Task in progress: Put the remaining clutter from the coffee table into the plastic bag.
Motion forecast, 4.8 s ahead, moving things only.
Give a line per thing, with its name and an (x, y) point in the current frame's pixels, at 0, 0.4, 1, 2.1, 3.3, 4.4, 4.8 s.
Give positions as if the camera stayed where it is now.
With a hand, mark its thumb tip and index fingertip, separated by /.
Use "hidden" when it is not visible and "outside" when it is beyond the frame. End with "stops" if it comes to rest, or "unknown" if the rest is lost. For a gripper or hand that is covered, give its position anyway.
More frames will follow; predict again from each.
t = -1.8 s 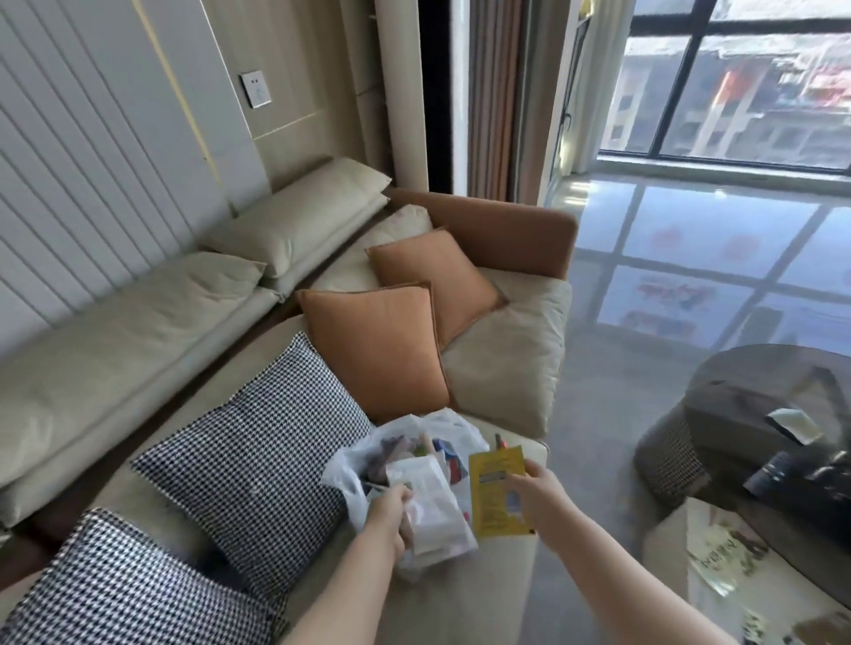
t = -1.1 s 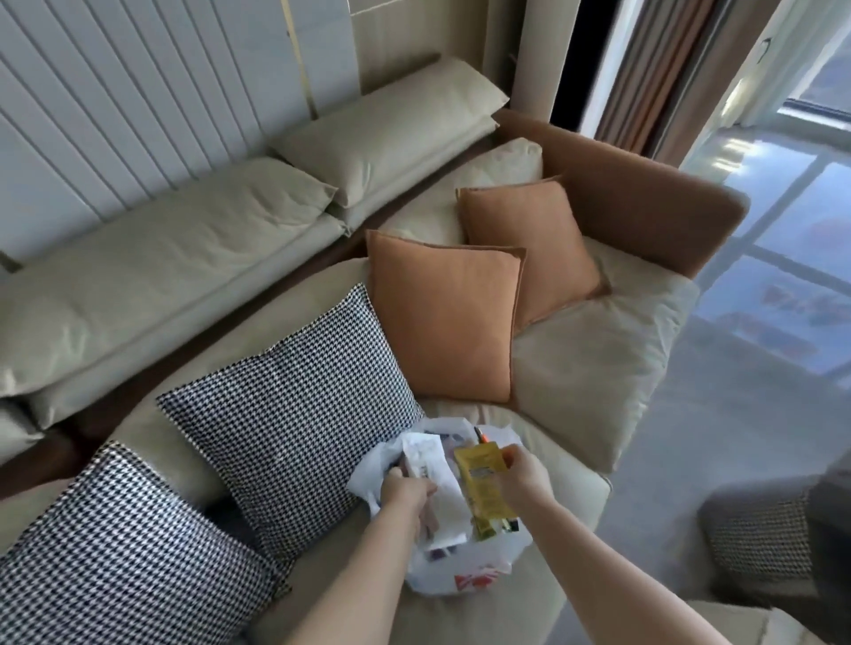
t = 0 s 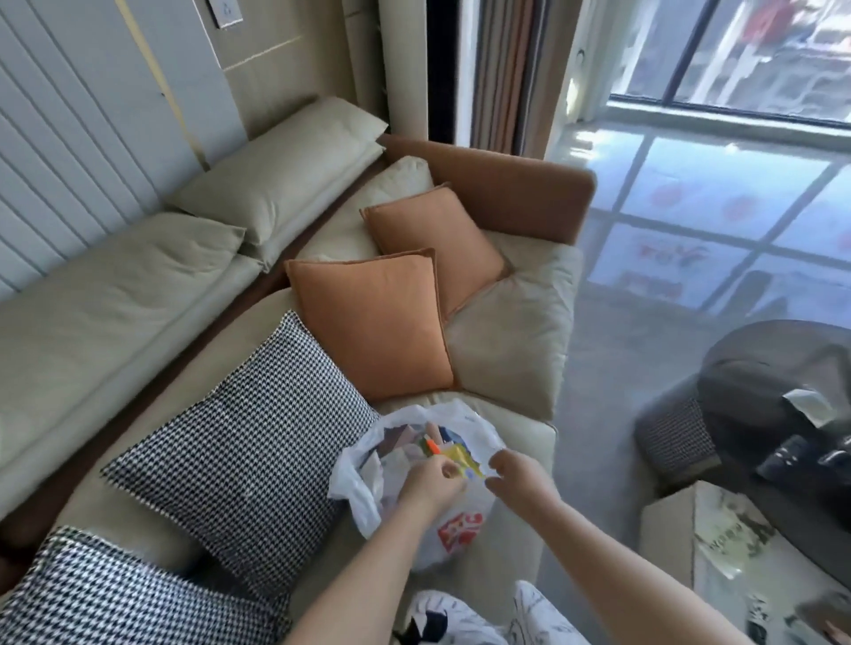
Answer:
tan pouch with green top: outside outside outside outside outside outside (678, 571)
brown leather card wallet: hidden outside outside outside outside outside (805, 637)
left hand: (467, 476)/(461, 472) (587, 540)/(577, 530) outside outside outside outside (688, 537)/(680, 561)
right hand: (490, 478)/(486, 462) (638, 555)/(630, 544) outside outside outside outside outside/(837, 628)

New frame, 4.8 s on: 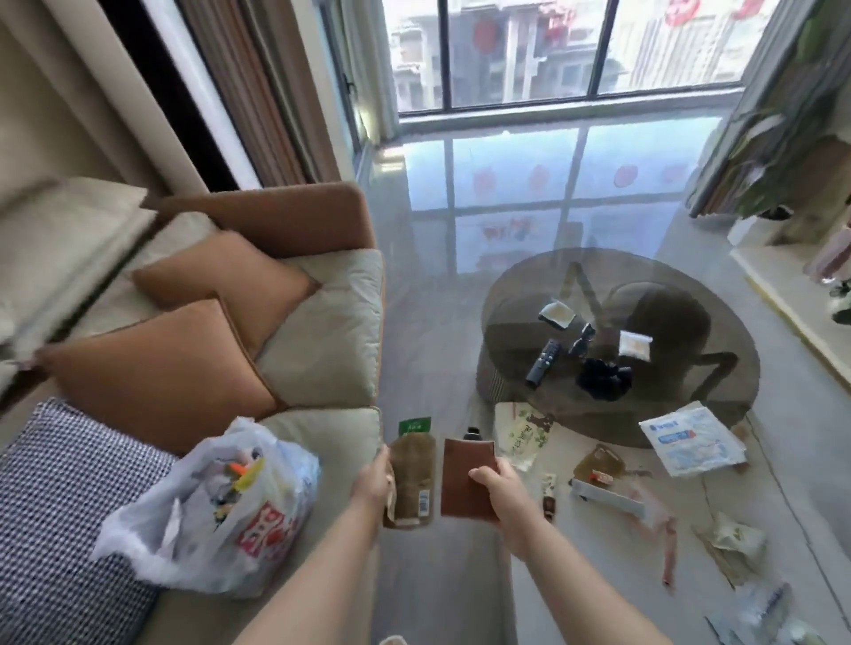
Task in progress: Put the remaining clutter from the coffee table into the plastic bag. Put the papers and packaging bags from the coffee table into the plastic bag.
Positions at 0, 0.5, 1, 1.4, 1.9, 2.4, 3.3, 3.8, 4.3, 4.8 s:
tan pouch with green top: (411, 476) (220, 486) (152, 514) (194, 504) (214, 483) stops
brown leather card wallet: (469, 479) (271, 463) (220, 475) (227, 480) (233, 465) (245, 472) stops
green cream tube with black cap: (472, 435) (245, 421) (190, 438) (193, 436) (196, 434) hidden hidden hidden hidden hidden
left hand: (383, 444)/(398, 466) (158, 486)/(183, 494) (113, 508)/(105, 516) (145, 481)/(136, 504) (183, 482)/(161, 492) (192, 467)/(194, 462) (481, 554)/(476, 547) outside/(624, 641) (612, 611)/(600, 591) (596, 598)/(586, 567)
right hand: (472, 474)/(471, 461) (259, 461)/(261, 445) (195, 468)/(212, 459) (210, 457)/(215, 460) (203, 448)/(223, 452) (220, 457)/(224, 453) (523, 562)/(535, 555) outside outside outside

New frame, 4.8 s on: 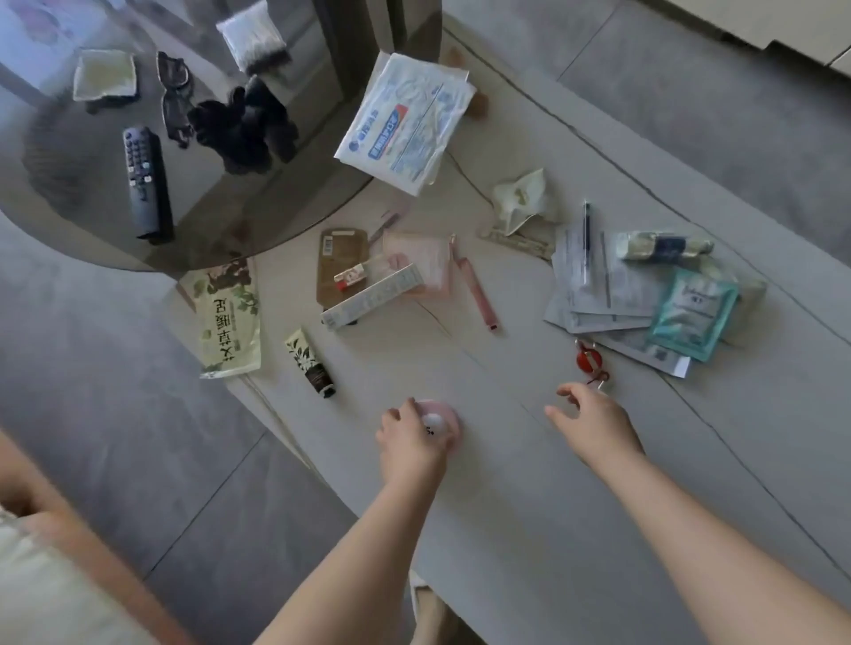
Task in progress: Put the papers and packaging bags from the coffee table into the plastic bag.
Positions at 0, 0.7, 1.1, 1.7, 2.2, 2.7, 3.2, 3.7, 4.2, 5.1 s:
round pink and white case: (436, 426) (476, 365) (500, 343) (504, 338) (499, 349) (486, 399) outside hidden hidden hidden
slim pink pen: (476, 290) (476, 290) (468, 277) (481, 277) (471, 290) (442, 310) outside hidden hidden outside
red keychain with clip: (590, 363) (588, 357) (583, 360) (601, 253) (588, 278) (597, 308) outside hidden hidden hidden
dark blue pen in clear wrapper: (586, 242) (586, 242) (586, 242) (585, 227) (588, 244) (571, 251) (389, 342) hidden hidden outside
left hand: (445, 431)/(415, 401) (499, 365)/(473, 341) (481, 283)/(466, 309) (480, 290)/(465, 301) (477, 303)/(474, 312) (457, 323)/(472, 366) outside/(202, 622) unknown
right hand: (549, 406)/(558, 391) (579, 356)/(601, 347) (575, 353)/(581, 346) (588, 247)/(597, 240) (573, 278)/(576, 281) (564, 302)/(565, 305) outside/(308, 625) unknown

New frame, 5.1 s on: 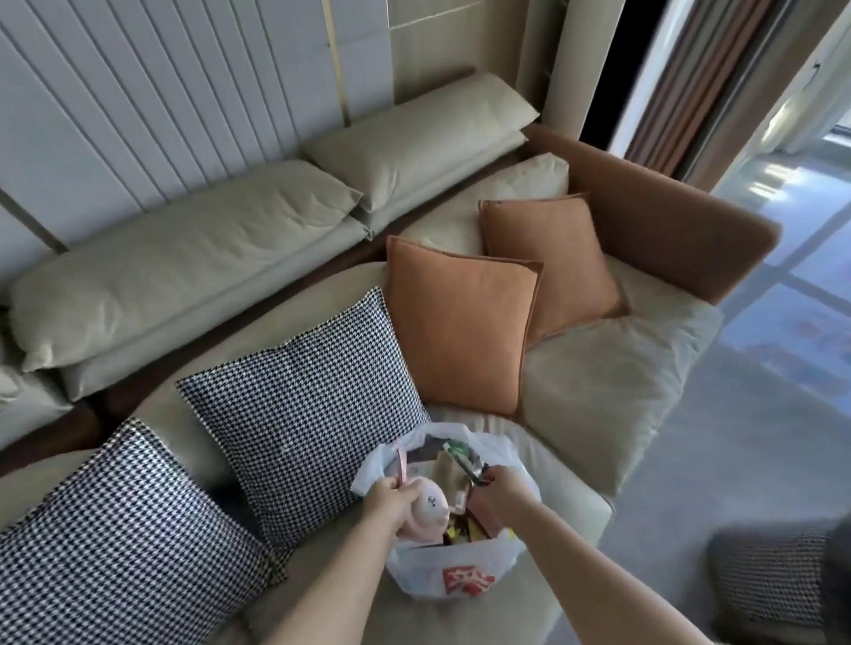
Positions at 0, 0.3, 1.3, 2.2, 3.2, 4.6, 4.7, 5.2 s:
round pink and white case: (425, 508) (443, 496) (441, 507) stops
slim pink pen: (402, 465) (424, 461) hidden hidden hidden hidden hidden hidden
left hand: (420, 480)/(410, 486) (424, 470)/(424, 469) (550, 617)/(538, 611) unknown
right hand: (476, 485)/(481, 503) (476, 492)/(475, 492) outside unknown

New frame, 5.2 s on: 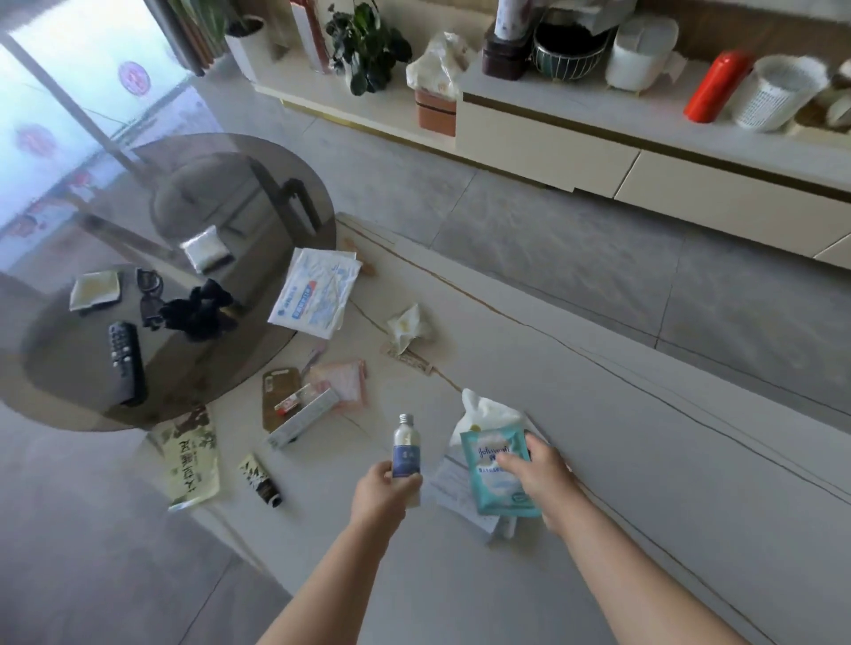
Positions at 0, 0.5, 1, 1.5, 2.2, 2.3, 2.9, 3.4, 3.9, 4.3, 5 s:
small bottle with blue label: (406, 455) outside outside hidden hidden hidden outside outside hidden hidden hidden
teal sachet with white wrapper: (500, 468) outside outside hidden hidden hidden outside outside outside outside hidden
left hand: (416, 478)/(412, 472) outside outside unknown
right hand: (498, 458)/(494, 453) (294, 632)/(269, 633) outside unknown

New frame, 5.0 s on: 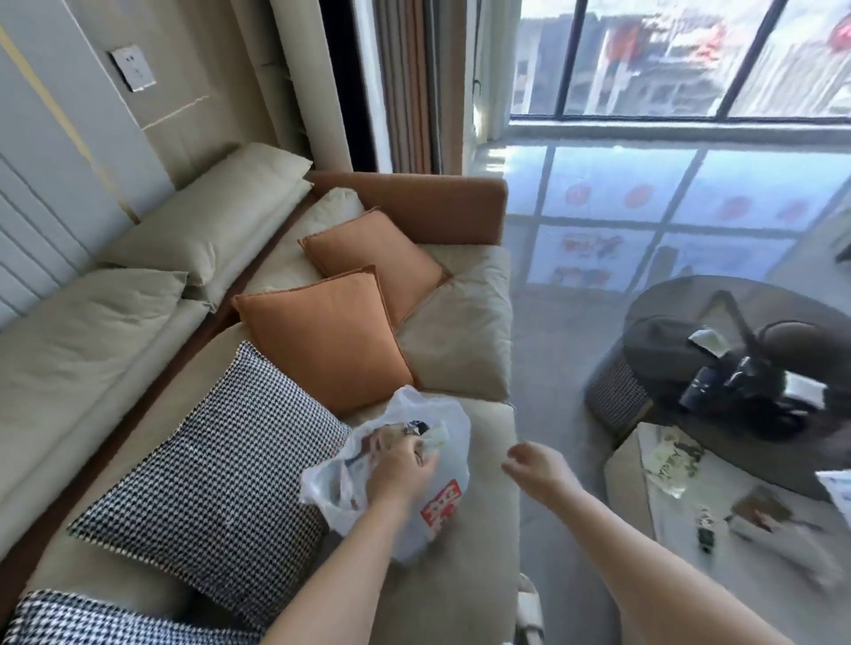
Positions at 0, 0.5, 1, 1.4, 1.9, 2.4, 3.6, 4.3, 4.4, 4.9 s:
left hand: (435, 445)/(424, 438) (661, 533)/(640, 530) outside outside outside outside outside outside outside outside
right hand: (506, 460)/(504, 462) (726, 580)/(720, 577) outside outside outside outside outside outside outside outside

